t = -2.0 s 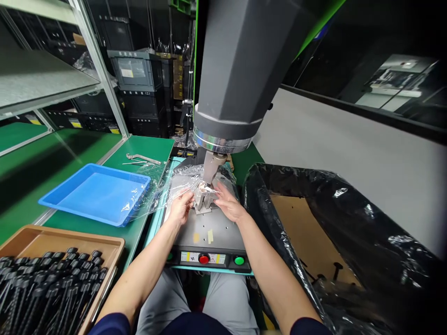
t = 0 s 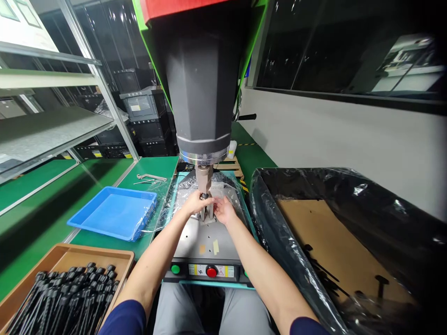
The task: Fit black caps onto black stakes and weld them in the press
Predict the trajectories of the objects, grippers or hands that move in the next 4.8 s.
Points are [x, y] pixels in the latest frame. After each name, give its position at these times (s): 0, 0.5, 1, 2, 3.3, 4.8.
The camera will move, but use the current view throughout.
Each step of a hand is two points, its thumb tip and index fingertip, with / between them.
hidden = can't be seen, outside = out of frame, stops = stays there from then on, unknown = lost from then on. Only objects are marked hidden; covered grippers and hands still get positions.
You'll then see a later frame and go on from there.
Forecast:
clear plastic film: [196, 190] [196, 192] [196, 192] [196, 190] [198, 190] [188, 198]
left hand: [213, 201]/[209, 201] [215, 200]/[208, 203] [213, 200]/[208, 197] [206, 196]/[210, 195] [207, 202]/[205, 191] [178, 210]/[185, 211]
right hand: [223, 196]/[215, 196] [224, 200]/[215, 200] [226, 219]/[218, 224] [211, 195]/[207, 191] [221, 193]/[220, 188] [228, 203]/[221, 206]

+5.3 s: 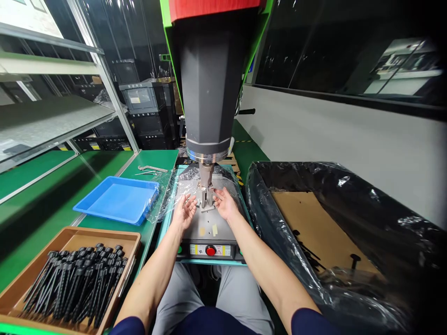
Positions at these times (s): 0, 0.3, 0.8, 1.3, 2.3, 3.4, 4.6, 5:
clear plastic film: [190, 184] [190, 184] [192, 181] [190, 186] [197, 193] stops
black stake with cap: [204, 195] [204, 195] [207, 190] [216, 208] [189, 228] [79, 299] hidden hidden
left hand: [185, 195]/[190, 195] [190, 187]/[196, 190] [194, 181]/[195, 181] [195, 196]/[196, 198] [199, 242]/[202, 240] [90, 299]/[86, 298] outside [59, 334]/[64, 327]
right hand: [223, 187]/[219, 191] [218, 191]/[217, 189] [206, 186]/[205, 180] [218, 206]/[217, 199] [191, 231]/[192, 232] [180, 244]/[183, 238] unknown

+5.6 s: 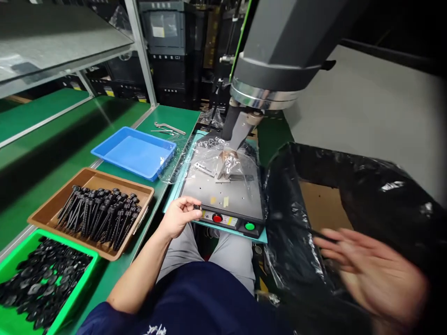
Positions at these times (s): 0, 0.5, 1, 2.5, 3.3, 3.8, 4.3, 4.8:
black stake: [307, 230] [223, 223] [224, 226] [230, 218] [229, 164] stops
round black cap: [198, 207] [204, 216] [204, 217] [233, 206] [234, 156] stops
left hand: [202, 214]/[199, 205] [205, 223]/[209, 209] [206, 224]/[211, 210] [230, 210]/[230, 207] [214, 158]/[216, 157] [213, 155]/[216, 154] [217, 156]/[220, 155] [210, 147]/[215, 143]
right hand: [330, 237]/[330, 233] [250, 232]/[248, 224] [245, 239]/[240, 227] [231, 212]/[227, 201] [235, 161]/[234, 154] [232, 155]/[229, 155] [233, 161]/[237, 153] [261, 150]/[253, 147]

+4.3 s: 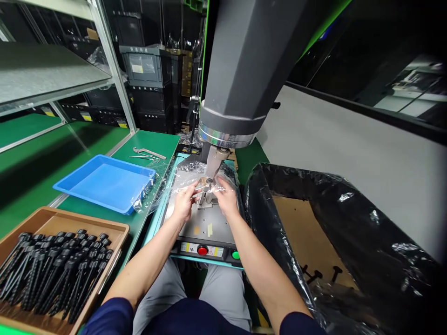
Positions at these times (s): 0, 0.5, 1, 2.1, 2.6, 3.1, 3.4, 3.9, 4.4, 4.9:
clear plastic film: [194, 179] [191, 178] [194, 179] [191, 181] [188, 185] [188, 185] [188, 186] [189, 187] [190, 186] [195, 189]
left hand: [195, 185]/[198, 183] [188, 175]/[194, 170] [191, 178]/[193, 174] [179, 181]/[186, 180] [163, 183]/[168, 181] [153, 189]/[157, 190] [152, 191]/[157, 191] [157, 193]/[160, 194] [158, 194]/[162, 194] [157, 200]/[164, 199]
right hand: [211, 189]/[215, 179] [237, 175]/[229, 172] [234, 181]/[226, 177] [231, 182]/[222, 182] [231, 185]/[226, 185] [219, 193]/[218, 194] [221, 198]/[219, 197] [224, 200]/[222, 199] [224, 202]/[222, 201] [224, 211]/[220, 211]

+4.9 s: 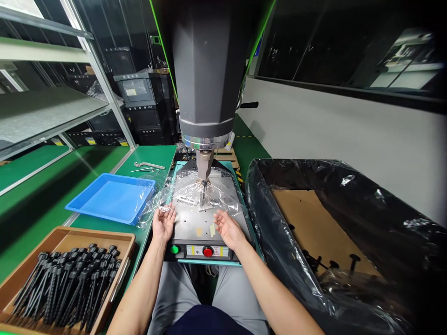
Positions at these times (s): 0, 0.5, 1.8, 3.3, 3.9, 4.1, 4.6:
clear plastic film: [191, 194] [191, 194] [191, 194] [185, 187] [192, 196] stops
black stake: [204, 191] [204, 191] hidden [205, 188] [207, 227] [205, 230] [198, 238]
round black cap: [204, 182] [204, 182] hidden [204, 182] [206, 226] [203, 230] [196, 239]
left hand: [159, 208]/[165, 207] [161, 248]/[161, 250] [178, 204]/[179, 205] [178, 195]/[176, 196] [180, 207]/[177, 209] [181, 215]/[179, 217] [199, 241]/[198, 236]
right hand: [222, 211]/[219, 211] [236, 254]/[234, 255] [222, 239]/[221, 243] [203, 184]/[203, 180] [207, 230]/[204, 219] [205, 234]/[203, 223] [196, 242]/[194, 230]

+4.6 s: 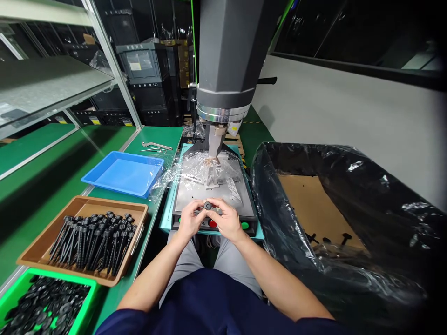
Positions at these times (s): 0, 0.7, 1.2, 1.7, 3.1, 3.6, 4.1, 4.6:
black stake: [208, 207] [191, 214] [173, 215] [62, 243] hidden hidden hidden hidden
round black cap: [208, 206] [185, 196] [172, 207] hidden hidden hidden hidden hidden
black stake: hidden hidden hidden hidden hidden hidden [283, 189] [203, 227]
round black cap: hidden hidden hidden hidden hidden [51, 289] [161, 227] [194, 224]
left hand: [209, 211]/[208, 207] [193, 217]/[197, 215] [182, 228]/[184, 227] [62, 248]/[66, 244] [67, 304]/[64, 306] [63, 286]/[58, 283] [160, 230]/[160, 219] [197, 230]/[197, 219]
right hand: [207, 210]/[205, 200] [191, 208]/[187, 213] [171, 221]/[174, 221] [181, 224]/[181, 222] unknown

